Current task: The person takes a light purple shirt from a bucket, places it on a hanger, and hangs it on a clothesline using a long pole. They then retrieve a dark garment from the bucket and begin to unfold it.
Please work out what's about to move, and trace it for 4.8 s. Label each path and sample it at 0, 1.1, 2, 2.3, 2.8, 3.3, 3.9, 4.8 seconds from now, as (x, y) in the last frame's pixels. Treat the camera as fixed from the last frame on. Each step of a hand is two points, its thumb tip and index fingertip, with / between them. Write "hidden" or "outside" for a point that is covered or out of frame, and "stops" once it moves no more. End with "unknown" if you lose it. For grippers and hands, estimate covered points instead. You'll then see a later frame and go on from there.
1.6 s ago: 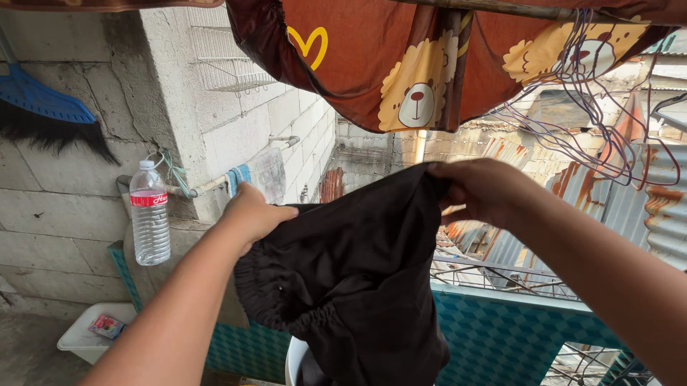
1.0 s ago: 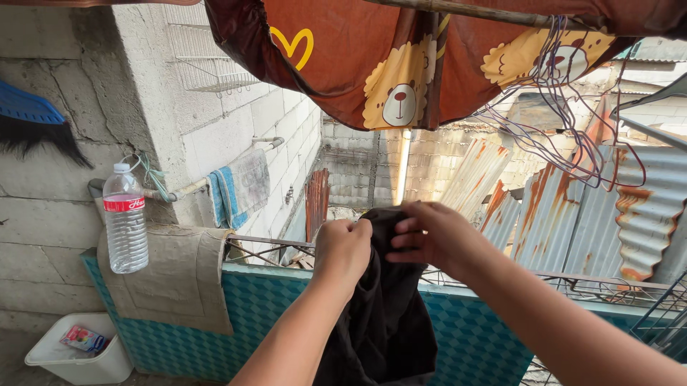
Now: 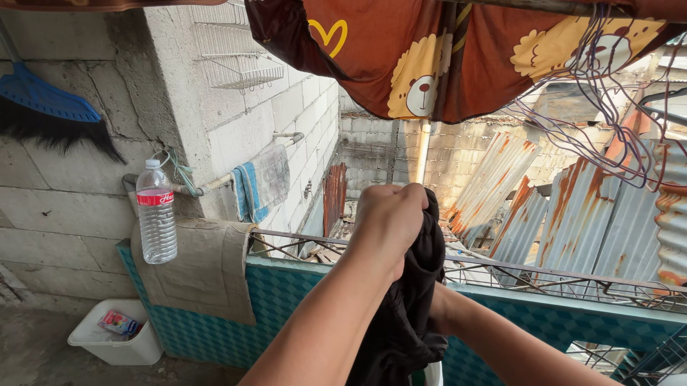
black garment with elastic waistband: (408, 300) (385, 239) (418, 275) (396, 278) (384, 269) (430, 268) (403, 276) (398, 289)
left hand: (424, 197)/(415, 217) (243, 210)/(241, 207) (388, 220)/(384, 223) (350, 203)/(357, 202) (348, 200)/(352, 201) (341, 253)/(323, 262) (430, 220)/(413, 231) (387, 207)/(386, 214)
right hand: (388, 291)/(377, 300) (546, 115)/(546, 125) (439, 162)/(461, 180) (458, 175)/(453, 180) (414, 272)/(401, 246) (513, 117)/(510, 130) (441, 168)/(429, 171) (428, 261)/(414, 263)

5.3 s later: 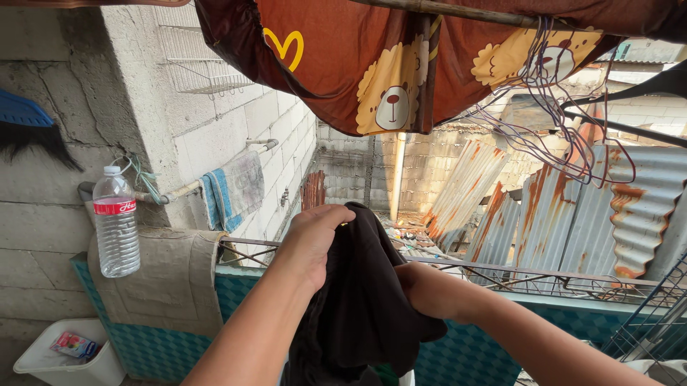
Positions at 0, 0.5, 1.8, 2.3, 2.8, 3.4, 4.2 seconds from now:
black garment with elastic waistband: (360, 300) (371, 303) (394, 298) (372, 311) (383, 302) (384, 287) (364, 297)
left hand: (351, 216)/(351, 211) (346, 235)/(350, 243) (361, 254)/(375, 260) (352, 259)/(349, 252) (346, 234)/(338, 250) (412, 232)/(391, 240) (371, 183)/(368, 186)
right hand: (389, 300)/(371, 288) (415, 266)/(418, 266) (429, 223)/(417, 220) (430, 263)/(424, 268) (411, 256)/(412, 253) (422, 160)/(427, 165) (370, 287)/(367, 244)

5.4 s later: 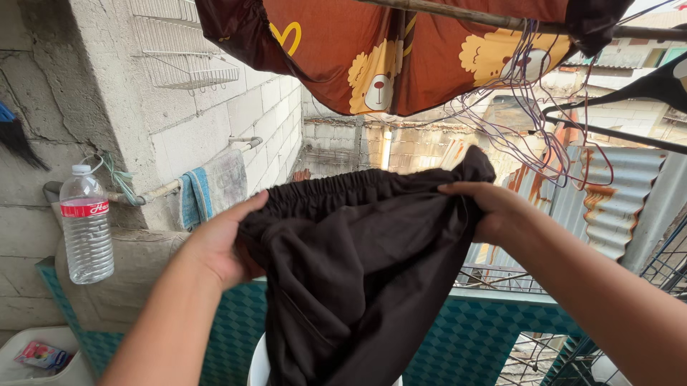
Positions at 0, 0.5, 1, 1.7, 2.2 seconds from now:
black garment with elastic waistband: (354, 263) (301, 277) (338, 267) (351, 250) (358, 282)
left hand: (261, 196)/(281, 216) (291, 128)/(296, 133) (375, 119)/(380, 126) (247, 216)/(259, 225) (389, 222)/(346, 226)
right hand: (443, 189)/(437, 192) (378, 273)/(382, 252) (336, 245)/(324, 248) (447, 184)/(448, 187) (387, 175)/(383, 177)

